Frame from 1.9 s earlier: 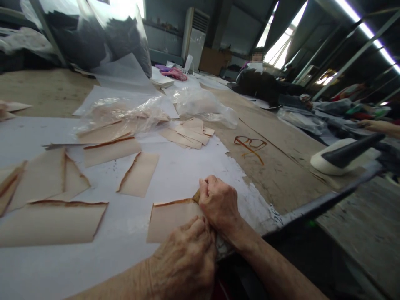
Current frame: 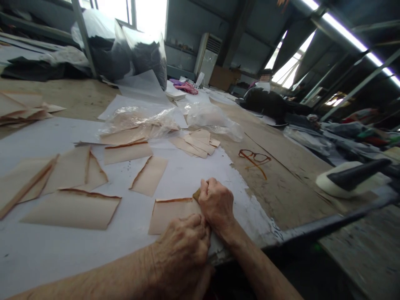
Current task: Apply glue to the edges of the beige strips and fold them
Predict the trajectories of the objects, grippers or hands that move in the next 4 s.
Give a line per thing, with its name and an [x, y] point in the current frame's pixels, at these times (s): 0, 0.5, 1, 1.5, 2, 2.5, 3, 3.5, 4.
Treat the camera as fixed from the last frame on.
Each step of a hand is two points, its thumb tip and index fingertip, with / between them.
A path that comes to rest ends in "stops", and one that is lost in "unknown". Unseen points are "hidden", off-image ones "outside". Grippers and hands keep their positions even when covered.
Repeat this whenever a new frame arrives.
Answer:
brown glue scraper card: [198, 196] [199, 201] [206, 205] [209, 193] [204, 195] [205, 196] [197, 194] [202, 201] [210, 190]
left hand: [207, 267]/[215, 240] [209, 265]/[212, 244] [207, 268]/[213, 248] [206, 268]/[214, 243] [208, 267]/[214, 248] [208, 267]/[214, 247] [204, 268]/[212, 236] [204, 269]/[207, 245] [203, 269]/[208, 243]
right hand: [205, 179]/[206, 185] [205, 186]/[206, 192] [210, 182]/[209, 194] [216, 177]/[213, 187] [212, 181]/[213, 188] [212, 185]/[213, 191] [205, 180]/[206, 185] [209, 182]/[209, 190] [216, 174]/[213, 183]

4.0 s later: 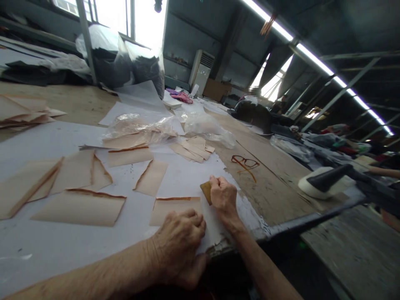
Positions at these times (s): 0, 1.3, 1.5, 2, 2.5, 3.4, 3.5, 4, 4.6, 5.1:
brown glue scraper card: [206, 191] [201, 191] [198, 191] [198, 191] [205, 191] [192, 201] [193, 205] [206, 205] [206, 202] [201, 203]
beige rectangular strip: [177, 212] [186, 229] [182, 231] [195, 238] [185, 222] [178, 225] [180, 225] [181, 226] stops
left hand: [202, 259]/[205, 237] [192, 263]/[201, 241] [194, 259]/[204, 237] [202, 242]/[203, 240] [189, 190]/[183, 201] [173, 199]/[176, 200] [172, 199]/[176, 200] [173, 200]/[178, 202] stops
right hand: [211, 176]/[209, 185] [212, 180]/[207, 186] [210, 180]/[205, 186] [210, 179]/[205, 186] [216, 177]/[210, 187] [196, 189]/[195, 196] [197, 190]/[196, 197] [202, 187]/[203, 198] [203, 185]/[205, 196] [200, 187]/[201, 197]

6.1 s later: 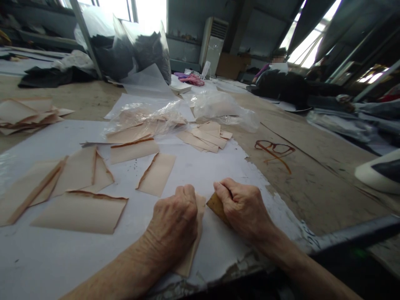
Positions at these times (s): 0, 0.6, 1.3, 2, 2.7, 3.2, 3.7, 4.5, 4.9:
brown glue scraper card: [216, 206] [211, 199] [220, 209] [205, 205] [211, 208] [208, 205] [233, 207] [240, 198] [239, 200]
beige rectangular strip: [196, 237] [195, 236] [195, 238] [195, 240] [196, 239] [196, 239] [195, 240] [213, 249] [195, 235]
left hand: [183, 204]/[191, 207] [183, 205]/[191, 207] [181, 206]/[191, 206] [182, 205]/[191, 207] [182, 206]/[192, 209] [181, 207]/[191, 208] [182, 206]/[192, 207] [225, 278]/[241, 267] [226, 269]/[227, 240]
right hand: [217, 187]/[218, 200] [215, 183]/[217, 193] [217, 187]/[221, 199] [209, 187]/[212, 197] [211, 197]/[216, 203] [209, 191]/[211, 198] [231, 183]/[234, 198] [244, 177]/[243, 192] [241, 177]/[242, 193]

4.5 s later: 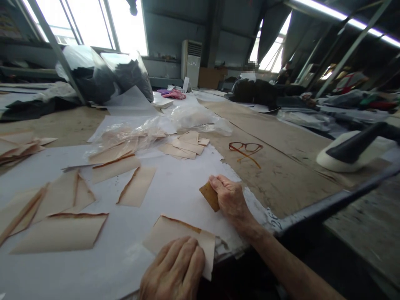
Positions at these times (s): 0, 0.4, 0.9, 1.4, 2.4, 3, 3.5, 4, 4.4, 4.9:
brown glue scraper card: [210, 195] [209, 197] [190, 220] [183, 210] [184, 217] [189, 192] [180, 208] [187, 207] [177, 208] [188, 210]
beige rectangular strip: [180, 241] [169, 234] [164, 236] [161, 237] [162, 240] [165, 237] [161, 238] [163, 239] [159, 240] [164, 238]
left hand: [188, 263]/[204, 253] [196, 259]/[196, 233] [196, 259]/[191, 237] [194, 257]/[193, 239] [193, 265]/[192, 239] [192, 262]/[190, 235] [190, 262]/[190, 237] [194, 265]/[191, 234] [189, 260]/[191, 235] [192, 263]/[190, 234]
right hand: [211, 176]/[213, 189] [208, 177]/[212, 190] [192, 197]/[194, 207] [190, 192]/[193, 199] [187, 197]/[191, 204] [194, 175]/[197, 182] [185, 190]/[190, 196] [188, 187]/[191, 193] [181, 188]/[185, 195] [188, 188]/[190, 196]

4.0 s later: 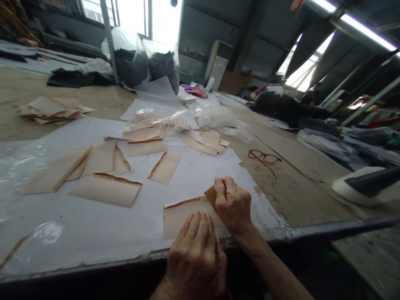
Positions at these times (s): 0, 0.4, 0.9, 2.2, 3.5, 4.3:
brown glue scraper card: [211, 197] [198, 195] [212, 200] [206, 202] [194, 197] [197, 204]
left hand: [218, 244]/[217, 219] [213, 239]/[216, 219] [215, 242]/[215, 219] [213, 238]/[214, 217] [211, 236]/[214, 217] [212, 239]/[214, 218]
right hand: [216, 179]/[215, 186] [205, 180]/[207, 186] [216, 180]/[214, 188] [212, 180]/[212, 189] [198, 181]/[199, 188] [200, 185]/[201, 193]

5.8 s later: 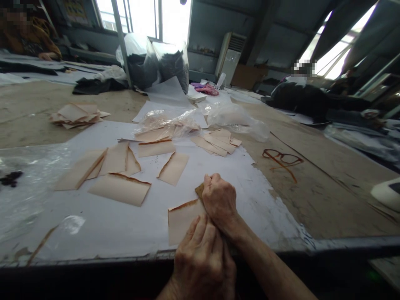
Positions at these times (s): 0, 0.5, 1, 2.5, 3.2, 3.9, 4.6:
brown glue scraper card: [200, 192] [213, 195] [202, 199] [196, 194] [198, 205] [196, 190] [196, 201]
left hand: [223, 250]/[225, 226] [220, 245]/[221, 221] stops
right hand: [208, 176]/[209, 183] [219, 175]/[217, 185] [207, 182]/[209, 189] [201, 177]/[203, 183] [198, 186]/[201, 194] [202, 175]/[204, 181] [198, 183]/[201, 191]

